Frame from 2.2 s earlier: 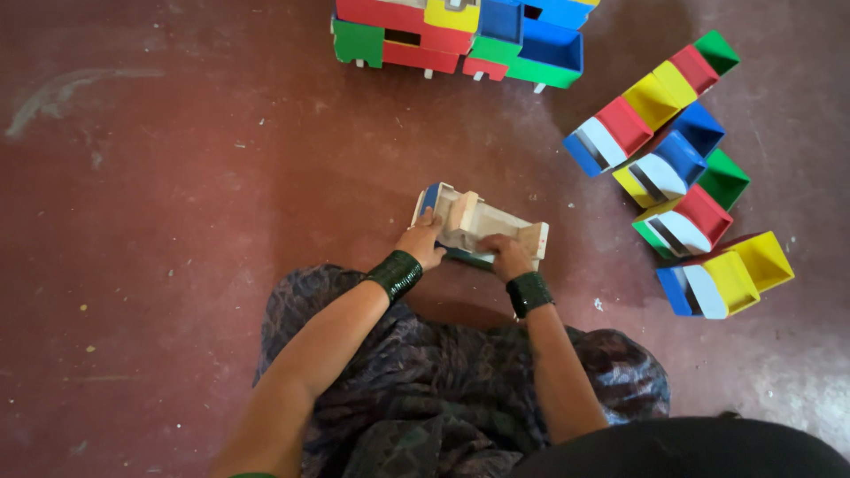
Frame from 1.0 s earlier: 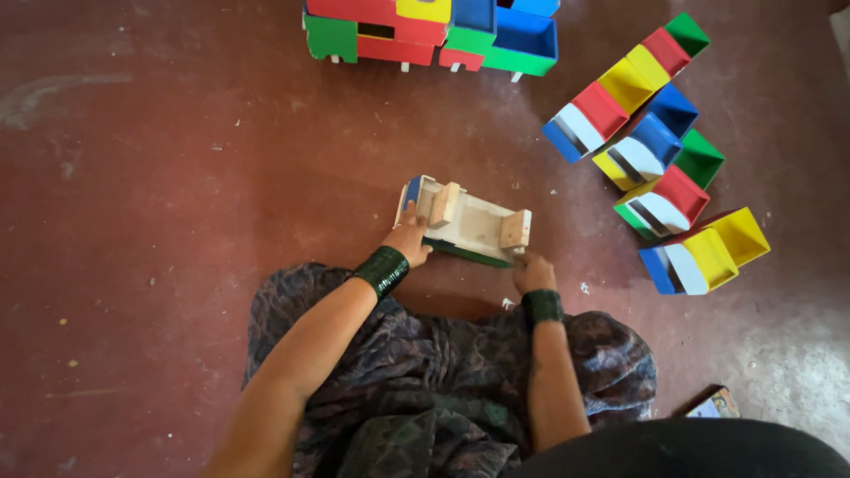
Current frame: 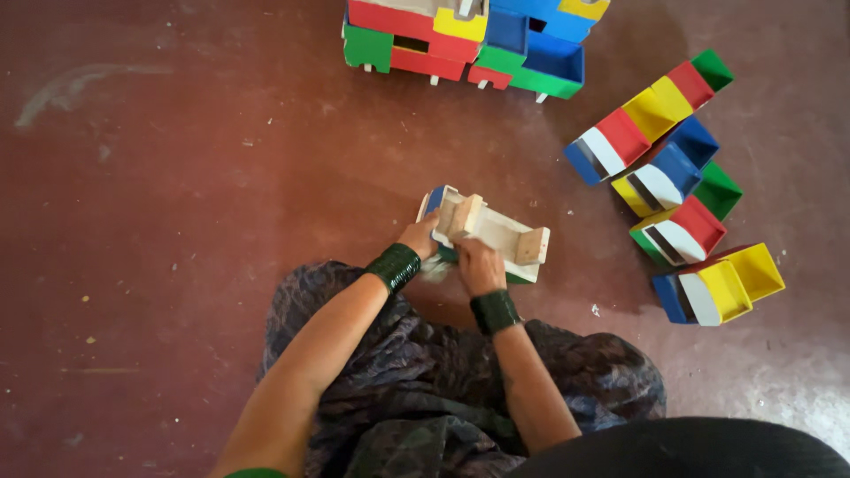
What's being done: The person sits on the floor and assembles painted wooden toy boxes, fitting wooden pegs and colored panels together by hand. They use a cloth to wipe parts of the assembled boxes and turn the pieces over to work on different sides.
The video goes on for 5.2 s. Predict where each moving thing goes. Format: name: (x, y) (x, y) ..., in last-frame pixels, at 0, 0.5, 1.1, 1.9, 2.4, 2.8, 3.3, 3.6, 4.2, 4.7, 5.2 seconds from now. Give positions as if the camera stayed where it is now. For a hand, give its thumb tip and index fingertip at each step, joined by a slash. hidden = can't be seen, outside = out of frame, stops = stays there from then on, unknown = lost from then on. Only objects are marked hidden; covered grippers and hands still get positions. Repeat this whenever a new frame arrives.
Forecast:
small beige cloth: (437, 267) (408, 286) (440, 302) (458, 246) (462, 247) (474, 245) (467, 243) (466, 241) (472, 252) (472, 237) (469, 249)
left hand: (442, 236)/(443, 198) (427, 238)/(440, 206) (440, 231)/(449, 200) (455, 249)/(460, 236) (459, 242)/(460, 238) (458, 242)/(456, 238) (466, 251)/(467, 232) (457, 238)/(453, 226) (462, 241)/(463, 239) (474, 257)/(463, 242) (459, 256)/(471, 231)
right hand: (458, 247)/(452, 241) (400, 276)/(400, 271) (435, 294)/(436, 281) (470, 257)/(479, 243) (477, 261)/(473, 241) (484, 249)/(496, 236) (479, 252)/(486, 238) (476, 256)/(482, 240) (493, 248)/(498, 233) (480, 265)/(498, 228) (481, 261)/(492, 234)

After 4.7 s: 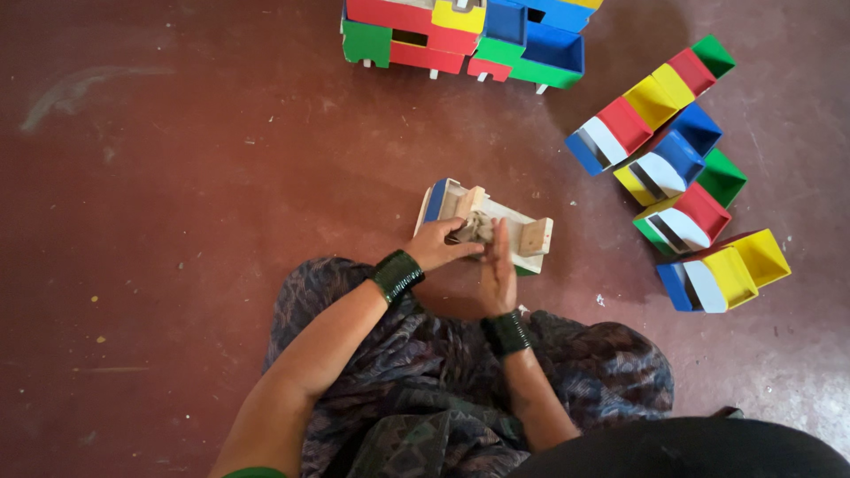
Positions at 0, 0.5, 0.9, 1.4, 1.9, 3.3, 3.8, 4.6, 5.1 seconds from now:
small beige cloth: (475, 230) (473, 242) (471, 245) (464, 245) (473, 250) (447, 221) (465, 184) (518, 212) (554, 229)
left hand: (478, 250)/(467, 236) (463, 249)/(474, 225) (471, 248)/(479, 239) (467, 240)/(474, 238) (479, 243)/(472, 240) (436, 240)/(446, 226) (434, 240)/(441, 221) stops
right hand: (484, 258)/(501, 221) (485, 253)/(495, 226) (486, 253)/(485, 243) (474, 261)/(481, 244) (489, 249)/(483, 243) (445, 211)/(441, 219) (469, 179)/(457, 169) (514, 202)/(515, 205) (543, 213)/(542, 209)

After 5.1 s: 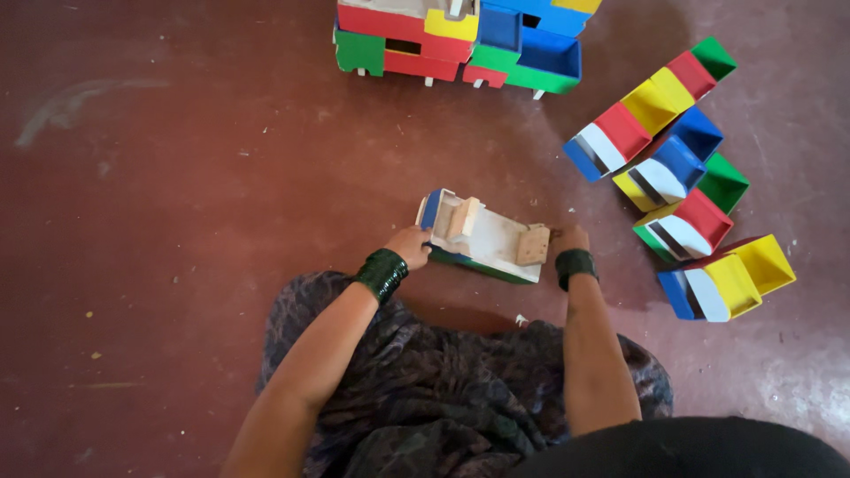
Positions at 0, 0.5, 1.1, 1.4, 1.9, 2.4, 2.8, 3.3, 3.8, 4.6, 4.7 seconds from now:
small beige cloth: (554, 235) (523, 289) (502, 262) (446, 253) (454, 255) (489, 245) (475, 252) (478, 230) (426, 217) (538, 242) (448, 253)
left hand: (435, 245)/(437, 227) (434, 245)/(436, 221) (438, 248)/(435, 219) (434, 247)/(435, 219) (437, 248)/(437, 221) (437, 247)/(436, 220) (421, 238)/(423, 222) (440, 257)/(427, 201) stops
right hand: (542, 219)/(542, 215) (517, 284)/(516, 276) (499, 260)/(495, 249) (464, 259)/(453, 246) (466, 261)/(458, 247) (494, 247)/(485, 234) (471, 263)/(473, 246) (481, 231)/(475, 229) (441, 221)/(426, 200) (540, 241)/(540, 217) (462, 262)/(448, 237)

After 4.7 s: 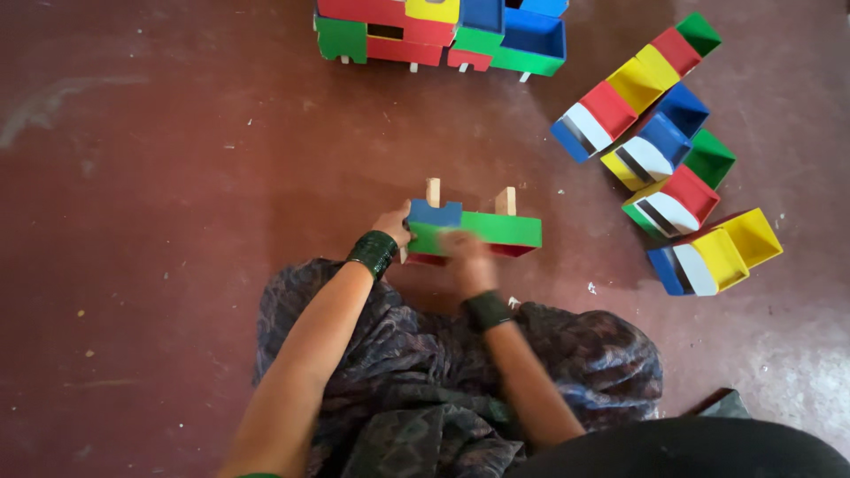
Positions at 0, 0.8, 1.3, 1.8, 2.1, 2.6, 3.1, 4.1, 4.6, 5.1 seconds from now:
green, red and blue wooden toy truck: (473, 231) (471, 233) (468, 226) (467, 213) (467, 206) (468, 206) (468, 205) (466, 202) (474, 204) (474, 204)
small beige cloth: (440, 240) (522, 257) (528, 255) (528, 247) (544, 223) (468, 195) (462, 205) (452, 171) (428, 167) (430, 169)
left hand: (420, 233)/(412, 190) (421, 273)/(419, 247) (420, 199)/(406, 205) (414, 185)/(403, 173) (420, 188)/(400, 155) (438, 220)/(406, 152) (437, 219)/(406, 152) (439, 216)/(407, 147) (437, 207)/(415, 141) (442, 207)/(414, 143)
right hand: (455, 249)/(439, 224) (517, 242)/(523, 234) (526, 233)/(529, 241) (528, 224)/(533, 227) (546, 225)/(553, 204) (460, 176)/(463, 166) (449, 200)/(447, 194) (462, 181)/(450, 156) (413, 198)/(409, 164) (412, 205)/(426, 153)

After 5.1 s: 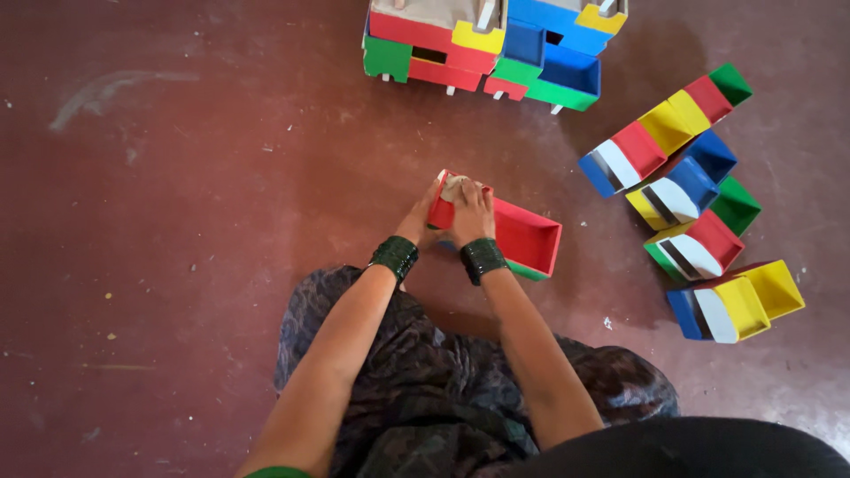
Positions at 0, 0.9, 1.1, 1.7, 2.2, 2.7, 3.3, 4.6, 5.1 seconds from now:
small beige cloth: (456, 189) (452, 223) (476, 211) (489, 225) hidden hidden hidden (561, 261) (541, 227)
left hand: (464, 227)/(443, 162) (462, 235)/(440, 166) (457, 236)/(438, 167) stops
right hand: (435, 221)/(454, 172) (466, 238)/(452, 226) (492, 213)/(485, 200) (477, 225)/(480, 221) (514, 222)/(508, 220) (488, 250)/(489, 248) (463, 247)/(461, 248) (569, 275)/(563, 258) (549, 240)/(536, 212)

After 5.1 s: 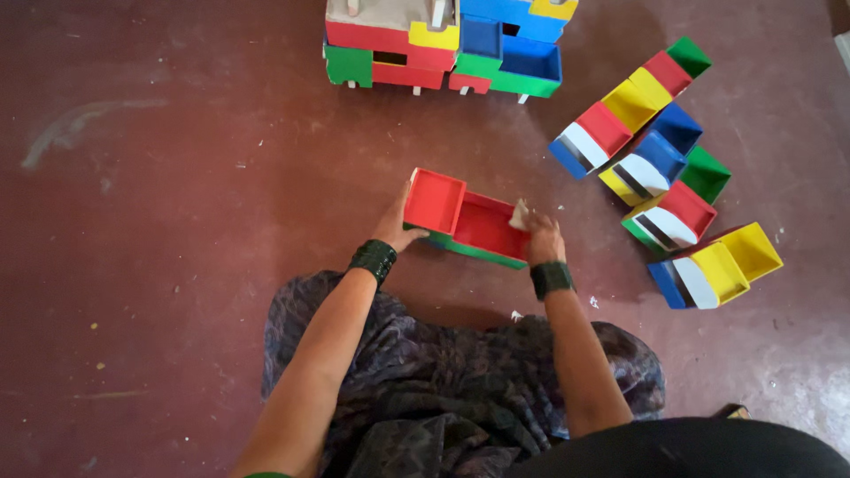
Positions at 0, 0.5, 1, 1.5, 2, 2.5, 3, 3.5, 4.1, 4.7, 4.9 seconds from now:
green, red and blue wooden toy truck: (467, 220) (469, 221) (471, 218) (469, 219) (466, 223) (463, 232) (463, 221) (463, 222) (460, 221) (467, 237) (468, 247)
small beige cloth: (521, 215) (540, 198) (489, 195) (534, 269) (537, 267) (533, 259) (496, 205) (454, 205) (511, 269) (525, 250) (529, 240)
left hand: (433, 233)/(408, 171) (436, 234)/(410, 170) (437, 236)/(411, 174) (436, 229)/(406, 203) (423, 211)/(409, 210) (425, 219)/(405, 202) (418, 225)/(400, 181) (418, 225)/(402, 183) (433, 260)/(409, 238) (438, 236)/(427, 226) (445, 240)/(442, 214)
right hand: (530, 228)/(514, 201) (541, 196)/(536, 184) (497, 205)/(486, 176) (527, 260)/(530, 227) (533, 259)/(535, 225) (533, 248)/(530, 224) (492, 207)/(495, 181) (456, 219)/(436, 192) (499, 258)/(499, 250) (504, 238)/(520, 254) (512, 227)/(524, 245)

